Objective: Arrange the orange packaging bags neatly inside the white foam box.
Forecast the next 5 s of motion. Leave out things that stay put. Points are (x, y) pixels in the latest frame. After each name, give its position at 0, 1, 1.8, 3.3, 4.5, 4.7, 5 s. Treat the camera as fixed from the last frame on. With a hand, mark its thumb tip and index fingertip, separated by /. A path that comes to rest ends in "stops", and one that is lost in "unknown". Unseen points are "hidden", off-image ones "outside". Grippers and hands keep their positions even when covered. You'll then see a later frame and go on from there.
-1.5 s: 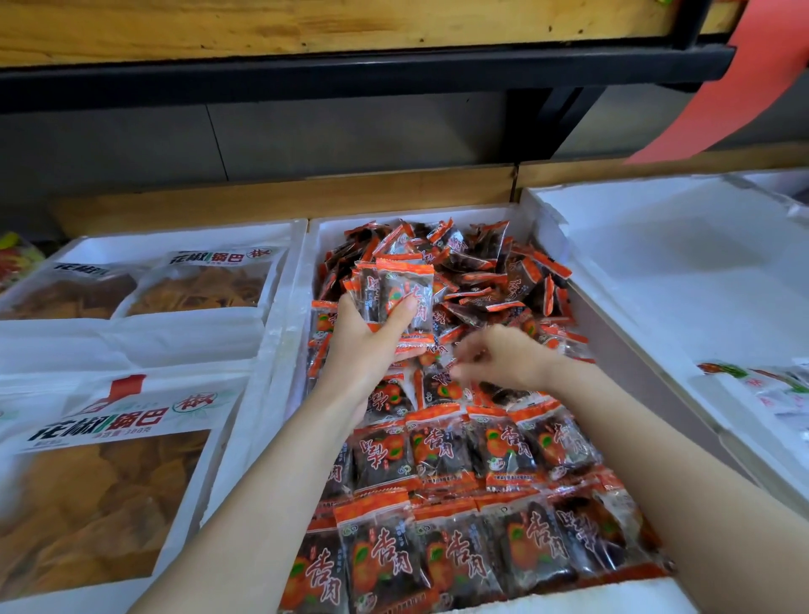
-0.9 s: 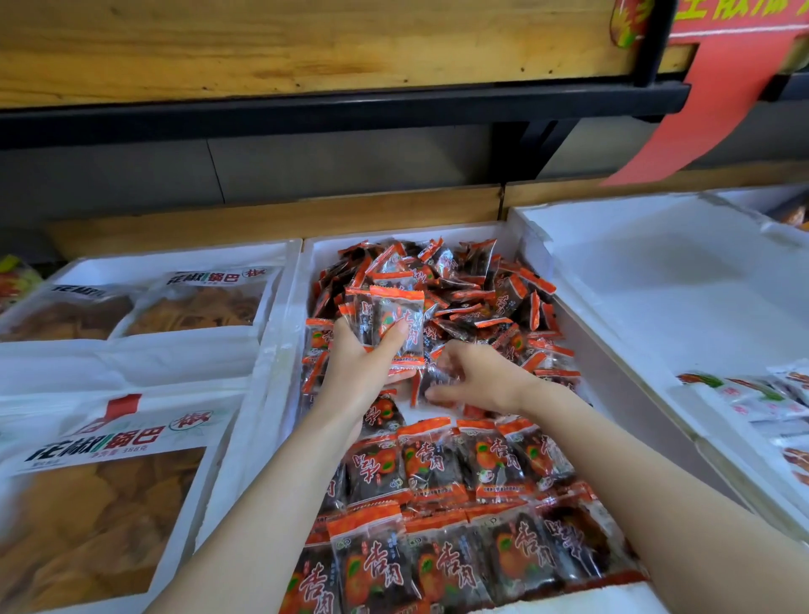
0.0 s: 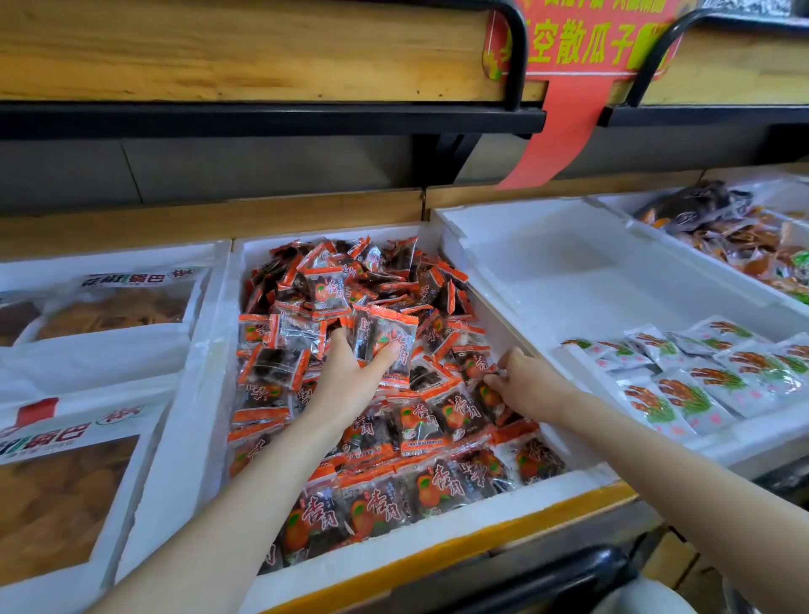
bunch of orange snack packets: (384, 342) (408, 364) (414, 371) (405, 384) (240, 377) (197, 393) (187, 410)
orange snack packet: (493, 395) (448, 371) hidden hidden hidden hidden hidden
orange snack packet: hidden hidden hidden hidden (322, 466) (244, 515) (249, 521)
left hand: (396, 330)/(342, 313) (446, 344)/(414, 336) (433, 350)/(411, 333) (413, 350)/(386, 335) (222, 374)/(222, 363) (188, 390)/(184, 373) (187, 406)/(179, 378)
right hand: (484, 371)/(505, 369) (436, 352)/(444, 350) (508, 421)/(503, 421) (468, 437)/(466, 425) (304, 449)/(338, 453) (253, 490)/(260, 490) (250, 511)/(271, 472)

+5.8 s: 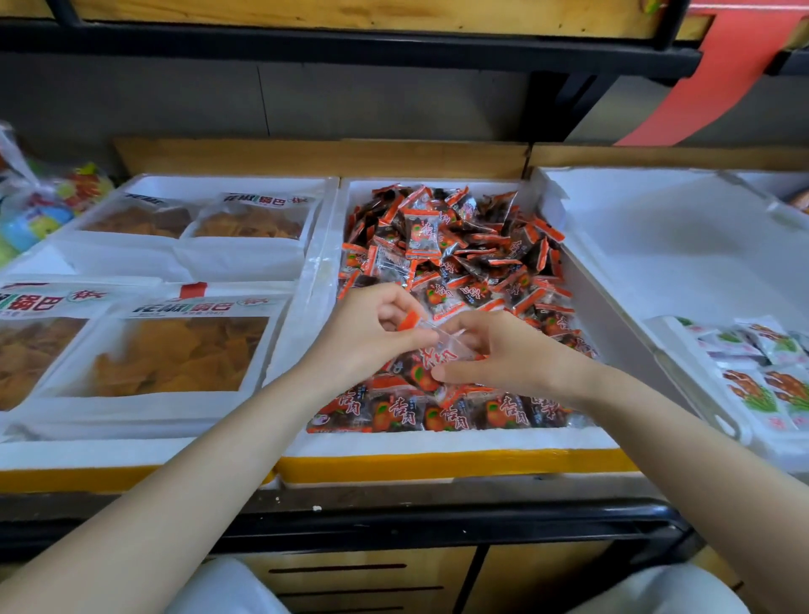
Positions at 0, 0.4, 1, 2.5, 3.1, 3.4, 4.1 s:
bunch of orange snack packets: (404, 339) (400, 400) (399, 404) (399, 412) stops
orange snack packet: (440, 361) (474, 375) (452, 405) stops
stack of orange snack packets: hidden hidden hidden (395, 263) (369, 251) (380, 252) (343, 227)
orange snack packet: hidden hidden hidden (436, 248) (395, 264) (396, 257) hidden
left hand: (442, 337)/(426, 321) (419, 394)/(429, 363) (414, 368)/(424, 352) (391, 270)/(378, 259) (363, 215)/(378, 231) (408, 251)/(394, 237) (356, 203)/(334, 210)
right hand: (424, 369)/(430, 356) (469, 368)/(474, 349) (442, 385)/(430, 350) (439, 250)/(449, 257) (401, 255)/(405, 248) (403, 255)/(395, 245) (388, 267)/(399, 265)

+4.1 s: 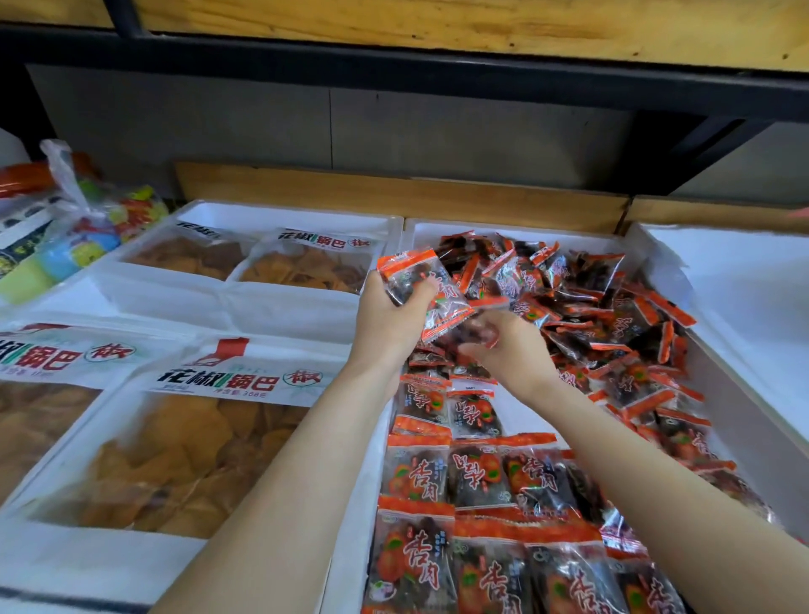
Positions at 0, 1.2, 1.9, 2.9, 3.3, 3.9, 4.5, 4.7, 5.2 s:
stack of orange snack packets: (421, 291) (428, 299) (436, 310) (413, 297) (414, 300) (452, 317) (449, 308) (447, 312) (448, 315)
orange snack packet: hidden (494, 362) (526, 364) hidden hidden (529, 415) stops
orange snack packet: hidden hidden hidden (460, 357) (459, 358) (495, 333) (468, 310) (464, 314) (461, 318)
left hand: (445, 267)/(408, 267) (449, 295)/(403, 275) (455, 304)/(415, 281) (433, 284)/(388, 270) (433, 294)/(398, 277) (496, 309)/(480, 300) (485, 307)/(453, 280) (481, 308)/(445, 281) (478, 307)/(444, 288)
right hand: (463, 338)/(478, 337) (483, 369)/(497, 317) (521, 333)/(538, 356) (448, 379)/(454, 329) (456, 362)/(469, 328) (486, 304)/(490, 301) (528, 357)/(527, 315) (536, 360)/(544, 317) (528, 324)/(530, 305)

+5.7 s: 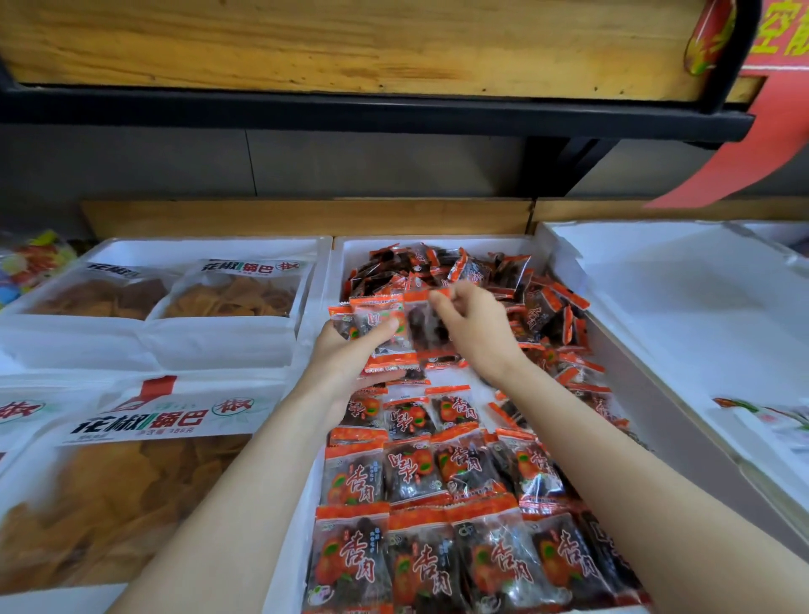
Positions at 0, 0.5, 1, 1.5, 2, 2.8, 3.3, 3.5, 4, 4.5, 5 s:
stack of orange snack packets: (374, 333) (366, 333) (324, 318) (318, 317) (322, 322) (351, 327) (370, 340) (363, 331) (375, 341) (385, 344) (408, 342)
orange snack packet: (431, 327) (418, 337) (405, 402) (379, 407) (356, 462) stops
orange snack packet: hidden hidden hidden hidden hidden (416, 330) (412, 342) (392, 333) (399, 344) hidden hidden
left hand: (403, 318)/(378, 317) (392, 319)/(373, 308) (346, 304)/(327, 294) (339, 299)/(317, 294) (346, 305)/(323, 297) (386, 322)/(373, 317) (409, 337)/(403, 322) (399, 328)/(380, 312) (407, 332)/(383, 315) (419, 324)/(406, 319) (451, 347)/(421, 322)
right hand: (432, 289)/(446, 315) (406, 328)/(398, 345) (394, 361)/(407, 382) (373, 370)/(387, 390) (357, 416)/(368, 423) (429, 307)/(425, 311) (412, 313)/(410, 320) (443, 311)/(446, 330) (458, 334)/(469, 343) (444, 323)/(450, 329) (494, 356)/(486, 349)

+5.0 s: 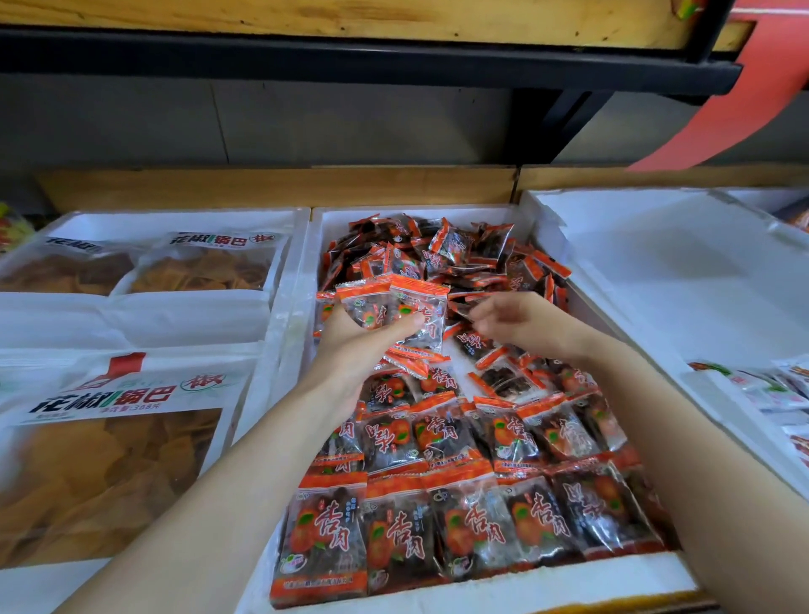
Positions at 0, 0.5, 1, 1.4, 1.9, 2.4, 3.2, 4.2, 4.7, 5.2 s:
stack of orange snack packets: (386, 313) (390, 318) (388, 318) (388, 320) (390, 322) (391, 319) (381, 290) (343, 281) (365, 296) (361, 294)
orange snack packet: (417, 314) (420, 321) (417, 321) (417, 323) (419, 324) (419, 322) (410, 295) (374, 282) (406, 304) (455, 287)
orange snack packet: (503, 377) (497, 378) (482, 342) (480, 370) (487, 379) stops
orange snack packet: hidden hidden hidden hidden hidden (493, 312) (449, 319) (388, 377) stops
left hand: (429, 317)/(399, 292) (426, 321)/(396, 295) (425, 323)/(394, 300) (435, 321)/(397, 296) (427, 326)/(395, 298) (427, 323)/(393, 296) (415, 299)/(376, 259) (388, 278)/(335, 252) (402, 295)/(381, 278) (391, 295)/(373, 278)
right hand: (474, 326)/(467, 319) (490, 395)/(475, 353) (492, 339)/(503, 334) (476, 374)/(458, 350) (469, 353)/(485, 326) (501, 308)/(493, 297) (446, 299)/(438, 303) (381, 367)/(391, 337) (420, 293)/(424, 313) (468, 272)/(472, 289)

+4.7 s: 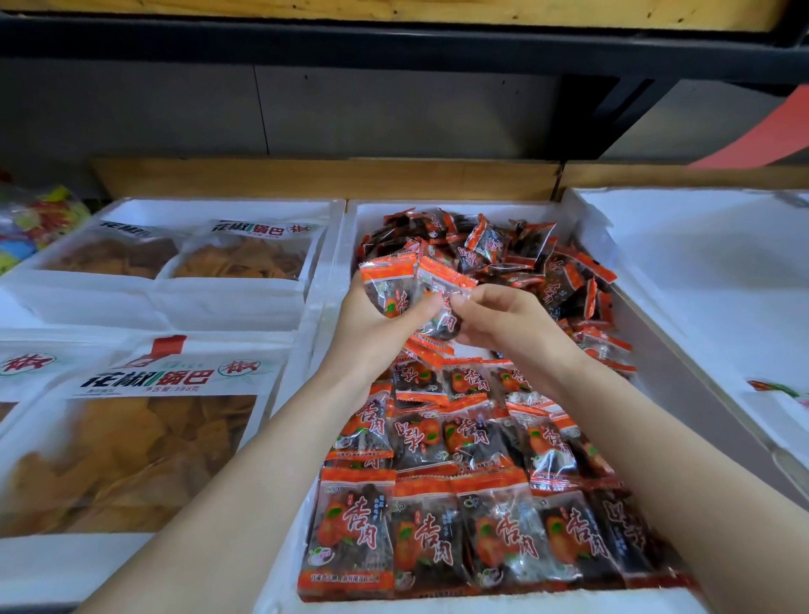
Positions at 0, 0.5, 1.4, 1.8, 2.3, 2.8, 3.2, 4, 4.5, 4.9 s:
stack of orange snack packets: (399, 291) (396, 289) (390, 295) (391, 294) (397, 301) (434, 319) (519, 324) (514, 315) (492, 318) (497, 313)
orange snack packet: (441, 301) (493, 285) hidden hidden hidden hidden hidden hidden hidden hidden
orange snack packet: hidden (429, 317) (426, 327) (478, 306) (517, 377) (528, 378) hidden hidden hidden hidden
orange snack packet: hidden hidden hidden hidden hidden hidden hidden (579, 369) (588, 309) (541, 317)
left hand: (438, 291)/(417, 273) (426, 291)/(408, 273) (430, 298)/(402, 274) (435, 292)/(407, 275) (433, 304)/(411, 284) (461, 287)/(450, 288) (557, 337)/(549, 318) (542, 312)/(516, 322) (507, 295)/(494, 311) (554, 310)/(545, 310)
right hand: (457, 290)/(460, 311) (508, 271)/(511, 289) (442, 308)/(446, 309) (484, 303)/(502, 313) (513, 363)/(529, 374) (504, 315)/(500, 308) (556, 304)/(554, 333) (570, 386)/(590, 342) (607, 270)/(615, 285) (558, 271)/(557, 284)

